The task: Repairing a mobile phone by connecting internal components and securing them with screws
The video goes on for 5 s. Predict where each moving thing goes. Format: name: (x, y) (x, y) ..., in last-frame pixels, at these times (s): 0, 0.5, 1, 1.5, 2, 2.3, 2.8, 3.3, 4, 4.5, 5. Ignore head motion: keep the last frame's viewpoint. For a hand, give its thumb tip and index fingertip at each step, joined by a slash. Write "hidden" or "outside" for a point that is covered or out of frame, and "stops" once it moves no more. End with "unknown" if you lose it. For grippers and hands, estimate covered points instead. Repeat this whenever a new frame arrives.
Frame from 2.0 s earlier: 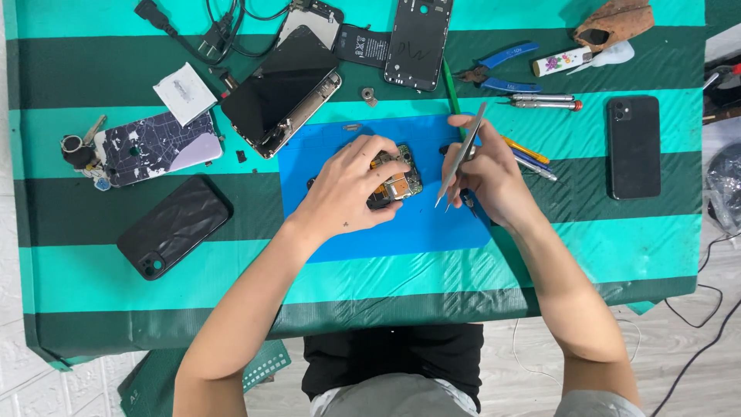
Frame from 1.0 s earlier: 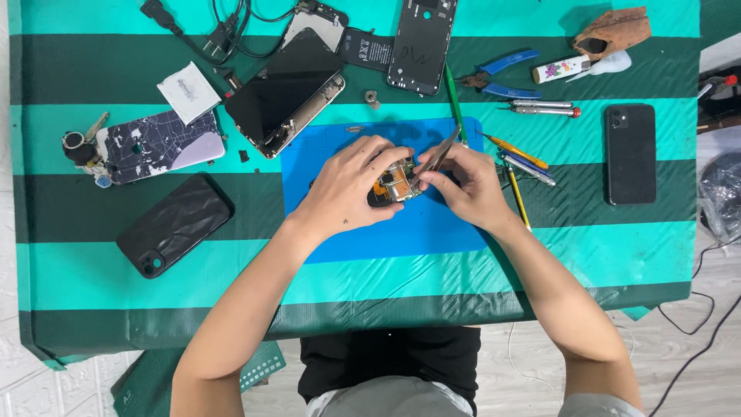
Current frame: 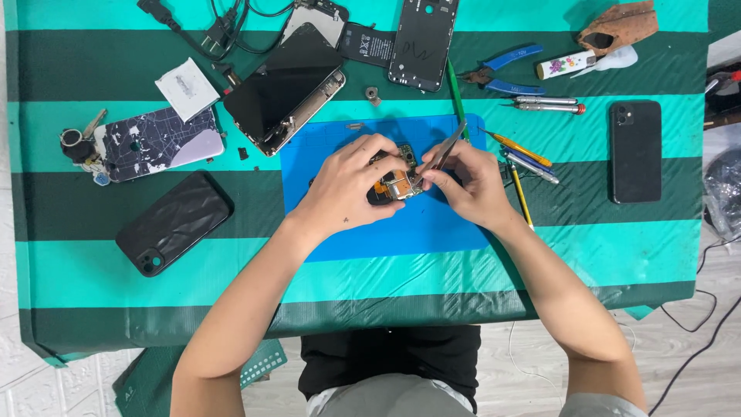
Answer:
metal tweezers: (441, 152) (441, 151) (440, 150) (439, 157) (453, 139) stops
left hand: (398, 201)/(399, 174) (398, 201)/(399, 174) (398, 201)/(398, 174) (397, 200)/(398, 174) (398, 205)/(396, 175) (398, 207)/(392, 184) (397, 206)/(391, 187) (398, 206)/(392, 185) (399, 205)/(398, 182) stops
right hand: (424, 173)/(423, 161) (424, 172)/(423, 160) (422, 174)/(421, 162) (419, 177)/(421, 171) (428, 155)/(431, 148) (430, 153)/(434, 147) (427, 147)/(441, 141) (426, 150)/(439, 140) (425, 153)/(439, 142) (425, 153)/(439, 144) (425, 156)/(441, 150)

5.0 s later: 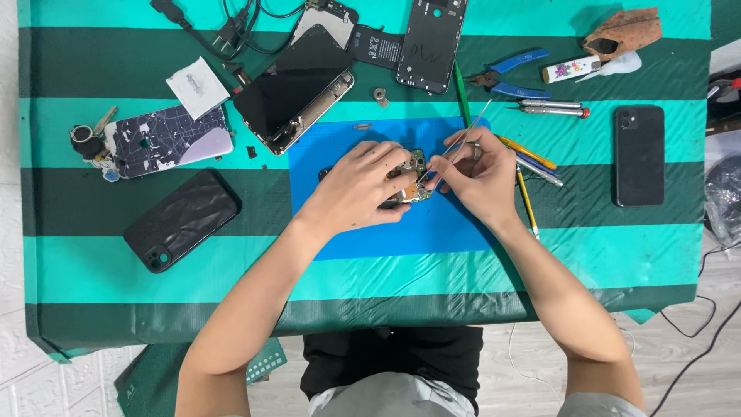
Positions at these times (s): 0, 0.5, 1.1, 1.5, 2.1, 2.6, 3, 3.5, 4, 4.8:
left hand: (407, 203)/(408, 180) (408, 203)/(404, 184) (408, 203)/(406, 183) (408, 203)/(406, 184) (409, 203)/(404, 184) (409, 203)/(407, 183) (408, 203)/(405, 184) (407, 202)/(404, 179) (406, 206)/(415, 154) (410, 203)/(407, 172)
right hand: (432, 157)/(447, 151) (433, 157)/(452, 156) (429, 164)/(446, 165) (429, 167)/(446, 168) (430, 168)/(446, 166) (429, 168)/(447, 169) (427, 166)/(444, 167) (437, 158)/(452, 146) stops

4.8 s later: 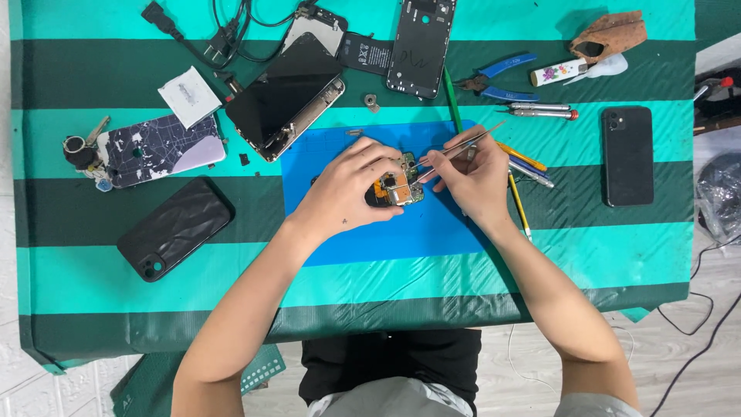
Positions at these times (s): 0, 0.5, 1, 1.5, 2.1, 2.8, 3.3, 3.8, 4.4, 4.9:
metal tweezers: (460, 147) (461, 147) (464, 148) (529, 141) (577, 98) (575, 109) (571, 112) (519, 128) (518, 137) (518, 137)
left hand: (402, 207)/(398, 177) (401, 208)/(398, 176) (402, 207)/(402, 169) (393, 208)/(391, 153) (399, 212)/(387, 155) (390, 218)/(398, 150) (390, 218)/(392, 160) (393, 215)/(397, 156) (335, 143)/(356, 129) (348, 129)/(352, 126)
right hand: (430, 154)/(443, 147) (430, 154)/(444, 147) (434, 153)/(448, 147) (502, 123)/(523, 104) (556, 99)/(568, 85) (572, 113)/(577, 117) (571, 120)/(573, 110) (520, 130)/(513, 124) (520, 124)/(506, 120) (500, 130)/(488, 127)

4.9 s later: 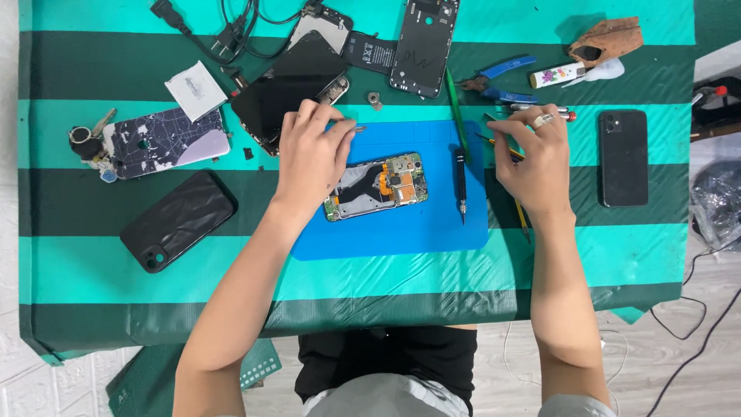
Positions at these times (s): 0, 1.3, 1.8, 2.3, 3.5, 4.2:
small metal bracket: (358, 129) (358, 138) (388, 144) (401, 145) hidden hidden
left hand: (352, 126)/(355, 123) (370, 136)/(371, 142) (377, 150)/(386, 158) (364, 143)/(372, 137) (388, 212)/(380, 152) (385, 195)/(389, 153)
right hand: (499, 129)/(488, 126) (468, 138)/(461, 133) (396, 160)/(386, 136) (403, 153)/(396, 130) (390, 165)/(387, 164) (390, 162)/(391, 161)

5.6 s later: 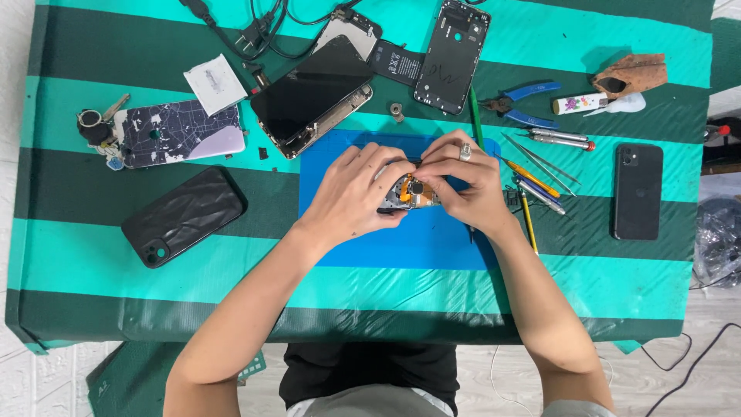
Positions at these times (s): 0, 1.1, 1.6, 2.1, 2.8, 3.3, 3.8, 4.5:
opened phone with exposed circuit board: (393, 191) (393, 191) (394, 191) (396, 190) (396, 189) (387, 195) (382, 200) (380, 203)
black precision screwdriver: (470, 231) (470, 231) (470, 231) (470, 231) (470, 231) (470, 231) (470, 231) (484, 163)
left hand: (402, 207)/(410, 168) (400, 205)/(410, 168) (402, 206)/(411, 170) (403, 206)/(414, 172) (406, 181)/(406, 169) (403, 170)/(398, 170) (393, 179)/(387, 179) (395, 182)/(388, 182)
right hand: (416, 171)/(415, 175) (416, 171)/(415, 177) (417, 174)/(415, 176) (415, 174)/(417, 158) (408, 179)/(418, 167) (405, 181)/(406, 165) (490, 134)/(489, 133) (475, 145)/(476, 126)

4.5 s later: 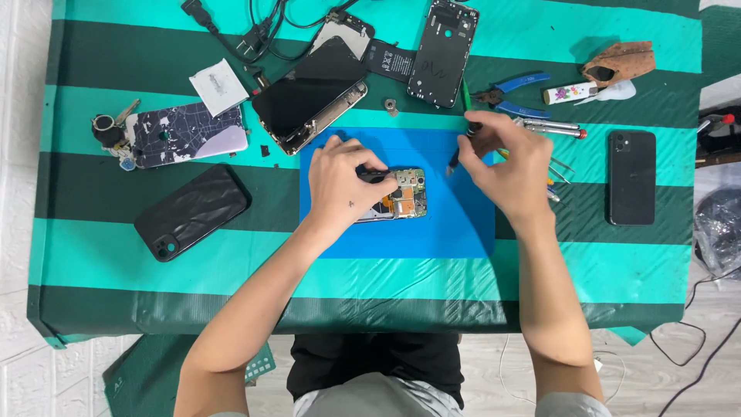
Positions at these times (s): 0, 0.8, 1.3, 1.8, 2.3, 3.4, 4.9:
black precision screwdriver: (463, 145) (440, 133) (414, 145) (418, 142) (432, 137) (424, 155) (468, 135)
left hand: (390, 175)/(384, 174) (387, 170)/(382, 165) (345, 143)/(354, 132) (349, 144)/(358, 133) (385, 154)/(390, 132) (368, 145)/(370, 127) (357, 146)/(372, 124)
right hand: (465, 135)/(464, 117) (435, 143)/(468, 97) (410, 148)/(424, 141) (413, 147)/(428, 140) (426, 143)/(442, 130) (429, 161)/(434, 160) (467, 139)/(506, 111)

